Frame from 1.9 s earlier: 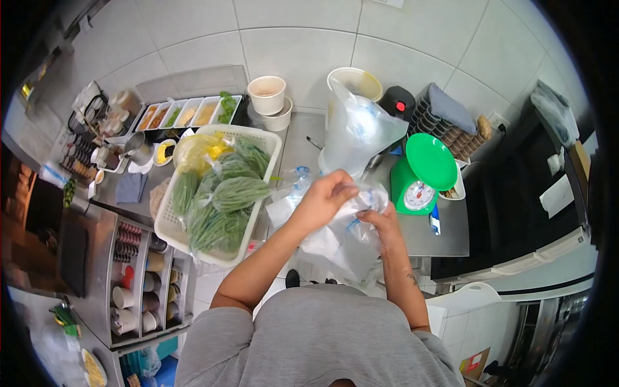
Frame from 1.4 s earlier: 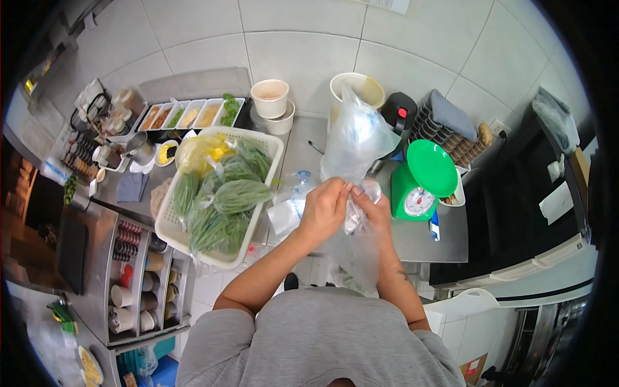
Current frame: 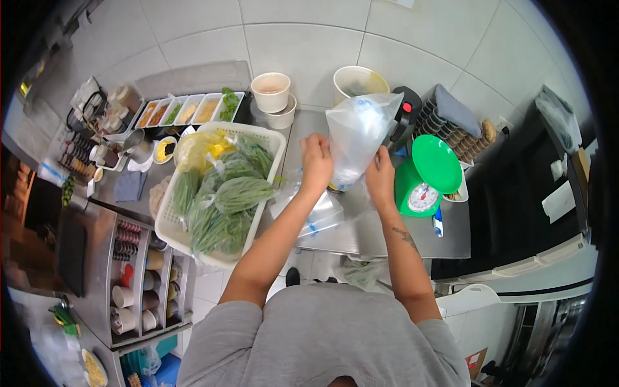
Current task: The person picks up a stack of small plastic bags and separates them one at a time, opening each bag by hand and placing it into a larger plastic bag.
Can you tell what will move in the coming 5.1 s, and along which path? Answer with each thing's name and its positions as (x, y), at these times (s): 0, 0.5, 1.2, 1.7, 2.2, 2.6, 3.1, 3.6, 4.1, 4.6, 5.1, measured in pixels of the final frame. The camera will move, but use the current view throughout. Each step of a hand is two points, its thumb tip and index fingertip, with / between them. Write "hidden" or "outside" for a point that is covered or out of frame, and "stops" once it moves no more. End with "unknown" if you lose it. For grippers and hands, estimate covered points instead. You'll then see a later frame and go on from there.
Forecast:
stack of small clear plastic bags: (360, 208) (368, 233) (349, 213) (348, 215) (356, 214) (409, 212) (386, 170) (362, 182) (403, 232) (396, 238) (374, 235)
small clear plastic bag: hidden hidden hidden hidden (348, 194) (384, 155) (379, 131) (363, 132) (356, 122) stops
small clear plastic bag: hidden hidden hidden hidden hidden hidden hidden hidden hidden (376, 209) (358, 208)
left hand: (326, 142)/(322, 141) (361, 193)/(357, 191) (334, 185)/(331, 186) (332, 181)/(329, 181) (330, 169)/(327, 174) (350, 129)/(353, 133) (342, 112)/(346, 119) (330, 134)/(329, 127) (370, 189)/(368, 180) (357, 183)/(355, 184) (325, 159)/(331, 167)
right hand: (371, 154)/(372, 151) (379, 196)/(385, 168) (342, 229)/(352, 178) (347, 193)/(347, 179) (362, 185)/(357, 170) (422, 141)/(416, 134) (381, 114)/(375, 110) (363, 155)/(362, 151) (405, 183)/(386, 163) (373, 195)/(363, 180) (378, 196)/(370, 191)

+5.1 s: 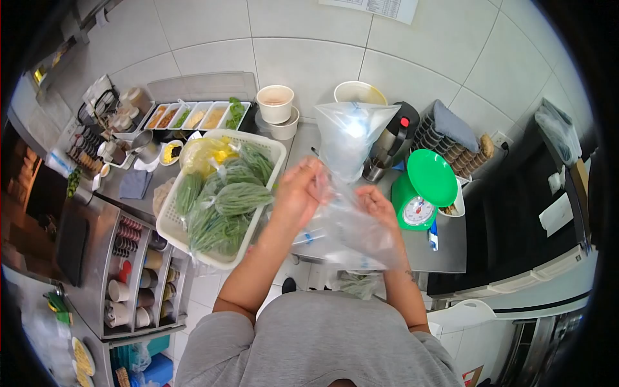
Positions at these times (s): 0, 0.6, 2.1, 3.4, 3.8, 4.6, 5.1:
stack of small clear plastic bags: (363, 242) (365, 210) (327, 210) (354, 222) (360, 228) (364, 237) (348, 203)
small clear plastic bag: (348, 215) (363, 132) (351, 126) hidden hidden hidden hidden
small clear plastic bag: hidden hidden (327, 196) (348, 141) (347, 133) (347, 133) hidden
small clear plastic bag: hidden hidden hidden hidden hidden (355, 194) (361, 139)
left hand: (318, 167)/(324, 174) (329, 127)/(327, 131) (316, 170)/(311, 175) (315, 147)/(315, 148) (357, 195)/(353, 193) (327, 164)/(334, 173) (323, 133)/(326, 139)
right hand: (368, 204)/(361, 199) (364, 135)/(359, 134) (329, 181)/(331, 169) (367, 166)/(365, 163) (389, 187)/(373, 170) (398, 186)/(383, 185) (377, 140)/(369, 134)

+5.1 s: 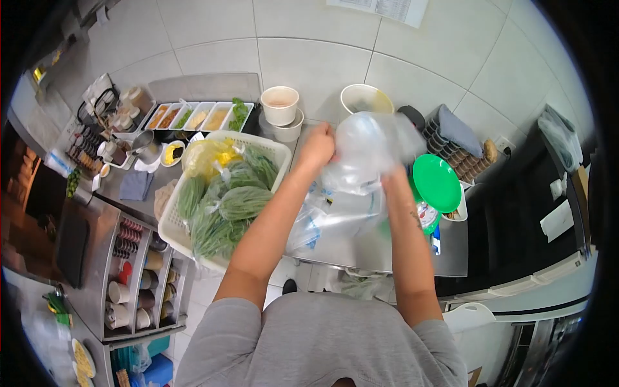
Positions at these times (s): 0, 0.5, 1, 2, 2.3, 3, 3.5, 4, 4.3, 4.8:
stack of small clear plastic bags: (353, 208) (355, 220) (359, 216) (359, 229) (372, 242) (386, 214) (380, 253) hidden hidden hidden
small clear plastic bag: hidden hidden hidden (359, 211) (361, 203) (356, 154) (353, 150) stops
left hand: (330, 137)/(332, 144) (325, 169)/(318, 169) (348, 197)/(342, 197) (343, 188)/(337, 193) (321, 156)/(333, 170) (328, 151)/(326, 152) (335, 194)/(328, 179) (356, 217)/(354, 216) (345, 205)/(343, 203) (345, 188)/(341, 193)
right hand: (383, 144)/(375, 139) (378, 178)/(370, 180) (370, 196)/(363, 183) (363, 201)/(356, 191) (401, 195)/(388, 192) (363, 161)/(365, 158) (382, 191)/(373, 194) (372, 202)/(373, 191) (355, 213)/(352, 200) (373, 208)/(368, 205)

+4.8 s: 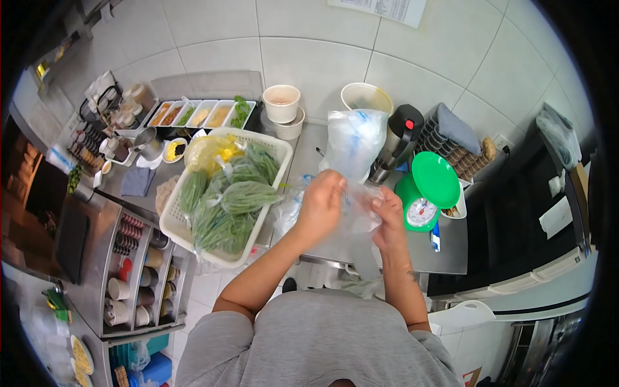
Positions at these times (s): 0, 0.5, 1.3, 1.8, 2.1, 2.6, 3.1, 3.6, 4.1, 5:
small clear plastic bag: (360, 211) (391, 162) (356, 141) (358, 134) (358, 134) (358, 134) (358, 134) hidden hidden hidden
bunch of clear bags with blue print: (288, 211) (288, 211) (314, 217) (322, 214) (331, 211) (337, 221) (346, 235) (395, 170) (381, 193) (367, 230)
small clear plastic bag: hidden hidden hidden hidden hidden (347, 203) (351, 209) (371, 137) (357, 144) (356, 137)
left hand: (345, 181)/(341, 186) (345, 101)/(344, 107) (302, 202)/(302, 197) (316, 213)/(318, 207) (331, 174)/(327, 173) (343, 177)/(338, 182) (333, 164)/(341, 181) (341, 109)/(342, 113) (344, 164)/(336, 140) (354, 201)/(351, 193)
right hand: (373, 199)/(368, 198) (403, 116)/(397, 113) (371, 168)/(376, 167) (332, 213)/(335, 194) (346, 184)/(348, 171) (350, 186)/(348, 176) (377, 203)/(367, 193) (397, 118)/(384, 119) (366, 164)/(365, 160) (383, 200)/(370, 184)

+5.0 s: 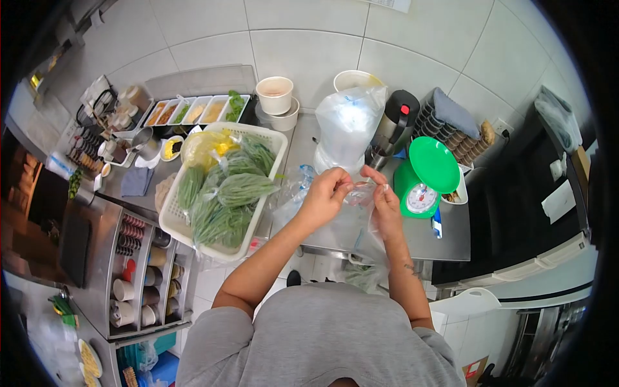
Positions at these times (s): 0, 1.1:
bunch of clear bags with blue print: (366, 218) (346, 213)
right hand: (380, 185)/(365, 170) (360, 181)/(358, 177)

